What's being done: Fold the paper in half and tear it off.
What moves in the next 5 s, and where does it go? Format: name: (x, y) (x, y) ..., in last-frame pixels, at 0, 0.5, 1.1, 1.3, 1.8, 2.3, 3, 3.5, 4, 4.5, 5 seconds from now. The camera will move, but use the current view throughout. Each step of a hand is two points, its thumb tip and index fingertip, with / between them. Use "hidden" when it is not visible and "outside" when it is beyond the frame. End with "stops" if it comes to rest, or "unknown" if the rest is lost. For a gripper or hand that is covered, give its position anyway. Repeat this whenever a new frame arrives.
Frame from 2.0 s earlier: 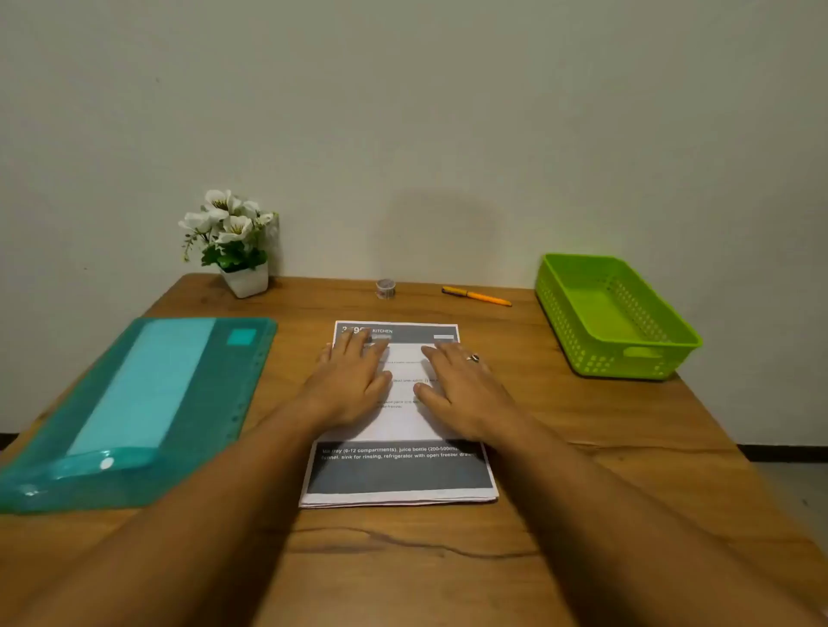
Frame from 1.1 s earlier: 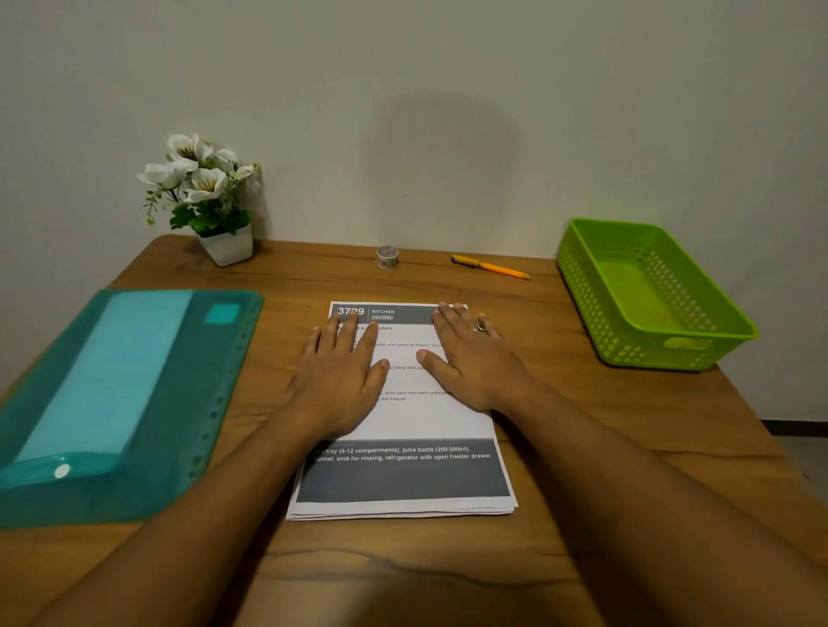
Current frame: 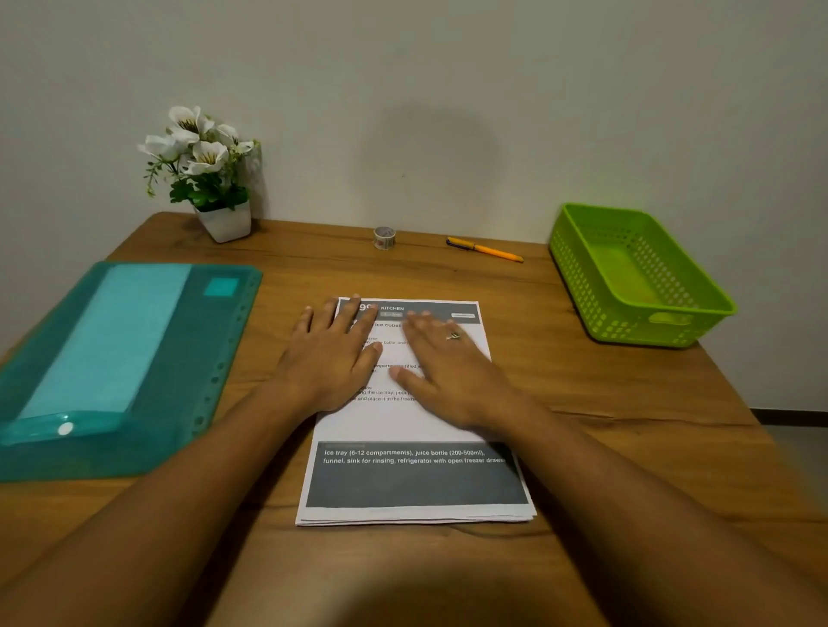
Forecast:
printed paper sheet: (401, 408) (420, 402) (415, 402) (416, 401) (415, 400) (415, 399) (415, 398) (416, 394) (414, 394) (410, 399) (408, 400)
left hand: (377, 340)/(374, 300) (418, 348)/(413, 316) (380, 336)/(358, 296) (381, 334)/(357, 294) (379, 333)/(355, 291) (380, 333)/(349, 284) (380, 332)/(345, 277) (379, 331)/(333, 263) (403, 322)/(379, 231) (391, 332)/(365, 253) (361, 319)/(356, 273)
right hand: (398, 362)/(409, 316) (430, 341)/(446, 301) (454, 325)/(484, 294) (451, 326)/(468, 300) (454, 317)/(470, 296) (453, 319)/(466, 303) (478, 299)/(464, 280) (430, 313)/(415, 281) (408, 324)/(411, 294) (429, 320)/(432, 290) (457, 317)/(457, 303)

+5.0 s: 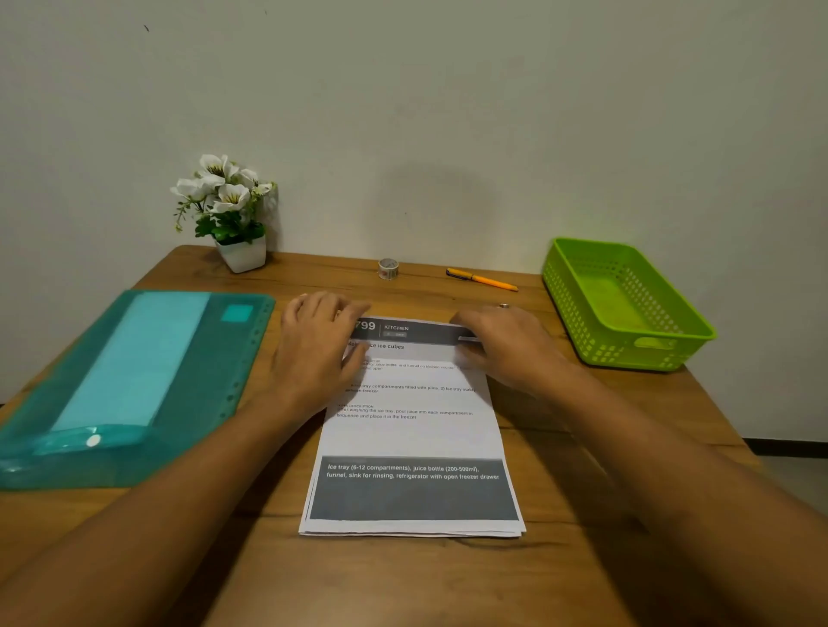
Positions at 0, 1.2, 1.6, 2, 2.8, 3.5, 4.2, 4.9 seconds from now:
printed paper sheet: (411, 419) (398, 436) (397, 436) (438, 440) (417, 433) (423, 430) (419, 429) (410, 460)
left hand: (368, 342)/(364, 300) (381, 379)/(373, 343) (381, 378)/(372, 342) (428, 384)/(419, 349) (382, 382)/(363, 341) (392, 389)/(368, 322) (375, 391)/(367, 310) (383, 405)/(386, 403)
right hand: (457, 341)/(457, 328) (414, 383)/(420, 363) (409, 383)/(412, 363) (448, 382)/(451, 362) (437, 409)/(437, 357) (414, 398)/(412, 337) (460, 399)/(460, 348) (426, 413)/(442, 405)

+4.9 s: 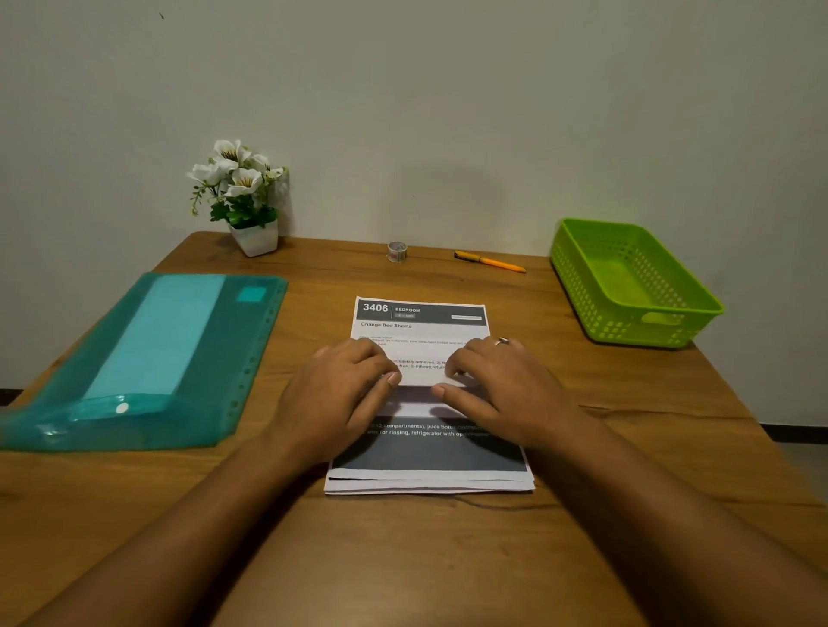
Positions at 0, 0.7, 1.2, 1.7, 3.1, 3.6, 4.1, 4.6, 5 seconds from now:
printed paper sheet: (420, 427) (415, 421) (418, 433) (425, 420) (425, 421) (429, 445) (417, 454) (427, 456) (405, 457)
left hand: (394, 373)/(396, 373) (397, 402)/(392, 354) (415, 406)/(406, 360) (391, 409)/(384, 354) (368, 409)/(370, 356) (380, 445)/(382, 441) (412, 467)/(415, 425) (381, 463)/(376, 405) (385, 464)/(377, 404)
right hand: (435, 381)/(451, 376) (433, 402)/(436, 366) (426, 402)/(427, 370) (458, 408)/(468, 362) (481, 409)/(482, 368) (479, 428)/(482, 437) (426, 467)/(424, 432) (482, 456)/(491, 415) (421, 475)/(424, 420)

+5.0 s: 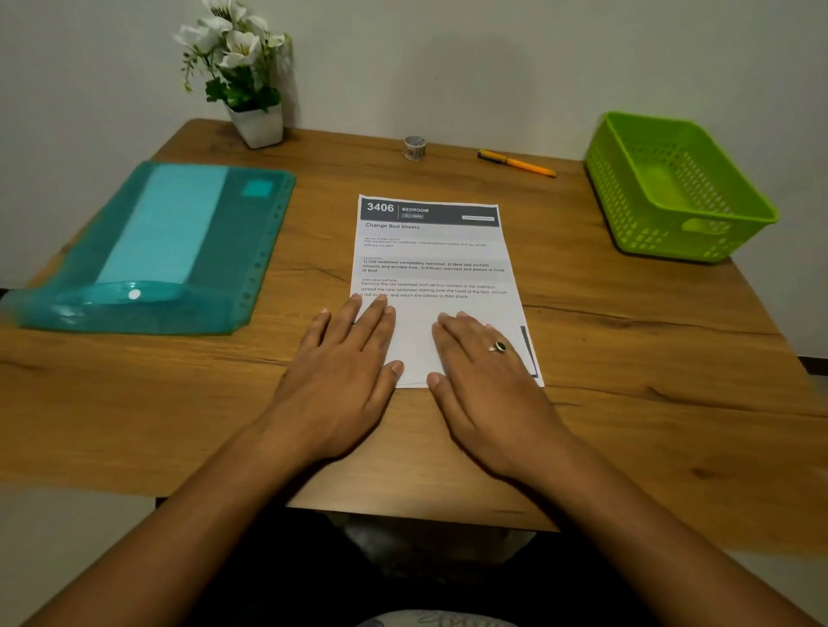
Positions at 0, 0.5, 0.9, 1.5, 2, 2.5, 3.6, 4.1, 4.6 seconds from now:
printed paper sheet: (418, 352) (436, 353) (435, 354) (425, 295) (408, 296) (417, 291) (429, 285) (416, 256) (416, 236)
left hand: (398, 356)/(390, 301) (409, 364)/(377, 314) (406, 367)/(373, 323) (386, 274)/(382, 271) (387, 302)/(380, 273) (391, 306)/(368, 272) (405, 297)/(380, 286) (381, 227)/(385, 226) (392, 143)/(402, 150)
right hand: (434, 369)/(439, 318) (480, 362)/(498, 317) (471, 363)/(490, 311) (455, 294)/(468, 248) (428, 300)/(429, 268) (451, 285)/(464, 248) (451, 286)/(466, 247) (438, 249)/(440, 216) (419, 177)/(409, 190)

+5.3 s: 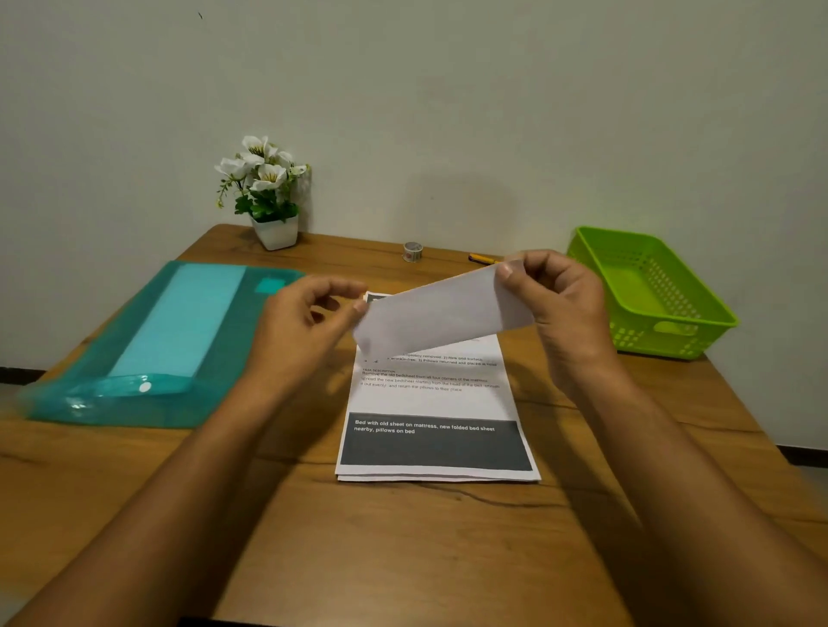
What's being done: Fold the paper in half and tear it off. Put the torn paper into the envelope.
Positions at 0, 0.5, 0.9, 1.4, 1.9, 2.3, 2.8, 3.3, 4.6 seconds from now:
printed paper sheet: (442, 310) (425, 282) (409, 321) (391, 320) (440, 365) (428, 368) (438, 363) (399, 373) (357, 376)
teal plastic folder: (179, 339) (179, 339) (179, 339) (179, 339) (179, 339) (179, 339) (179, 339) (179, 339) (164, 349)
left hand: (361, 301)/(364, 288) (390, 274)/(392, 268) (410, 232)/(413, 226) (327, 237)/(330, 239) (381, 353)/(387, 343) (399, 370)/(401, 350) (398, 373)/(401, 353) (281, 340)/(280, 328) (111, 383)/(121, 389)
right hand: (504, 269)/(506, 269) (472, 238)/(466, 230) (422, 255)/(410, 252) (467, 325)/(459, 331) (513, 335)/(501, 328) (454, 359)/(456, 347) (488, 367)/(489, 343) (419, 359)/(422, 331) (162, 396)/(162, 375)

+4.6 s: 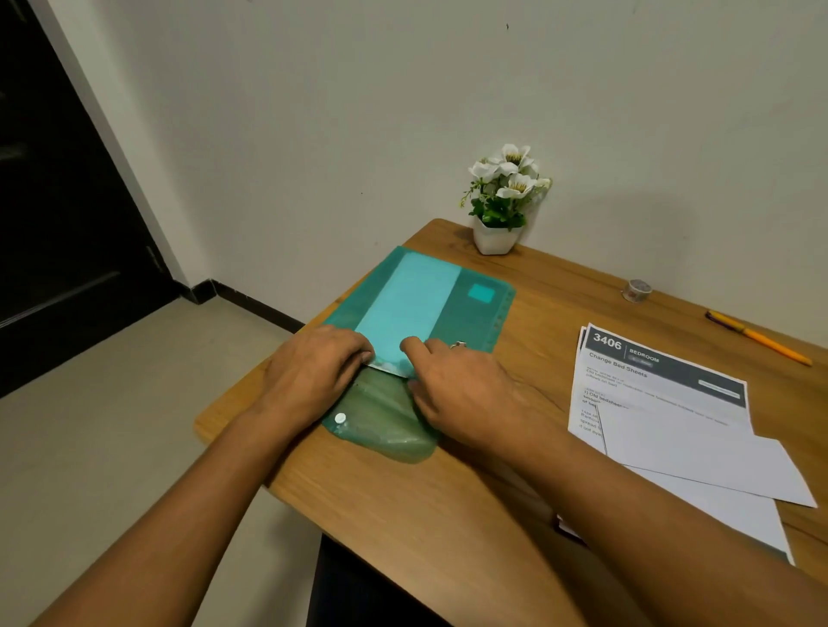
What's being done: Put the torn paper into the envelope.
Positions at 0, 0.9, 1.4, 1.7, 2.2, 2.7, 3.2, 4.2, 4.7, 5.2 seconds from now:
printed paper sheet: (699, 455) (699, 455) (699, 455) (699, 455) (699, 455) (699, 455) (699, 455) (699, 455) (804, 461) outside
white envelope: (408, 310) (415, 304) (419, 316) (415, 323) (433, 278) (602, 263) (683, 337) (639, 345) (620, 339) (618, 339)
teal plastic folder: (409, 331) (413, 318) (397, 322) (400, 321) (474, 349) (450, 330) stops
left hand: (369, 349)/(370, 355) (379, 358)/(378, 338) (386, 358)/(376, 344) (383, 362)/(378, 348) (385, 367)/(365, 362) (449, 316)/(455, 291) (615, 335)/(641, 309) (644, 399)/(637, 405) (632, 387)/(624, 395) (638, 388)/(622, 394)
right hand: (408, 375)/(409, 356) (401, 352)/(404, 354) (400, 348)/(408, 349) (405, 367)/(409, 372) (475, 232)/(464, 221) (651, 282)/(645, 258) (797, 354)/(750, 345) (689, 438)/(694, 397) (689, 469)/(680, 404) (812, 440)/(798, 431)

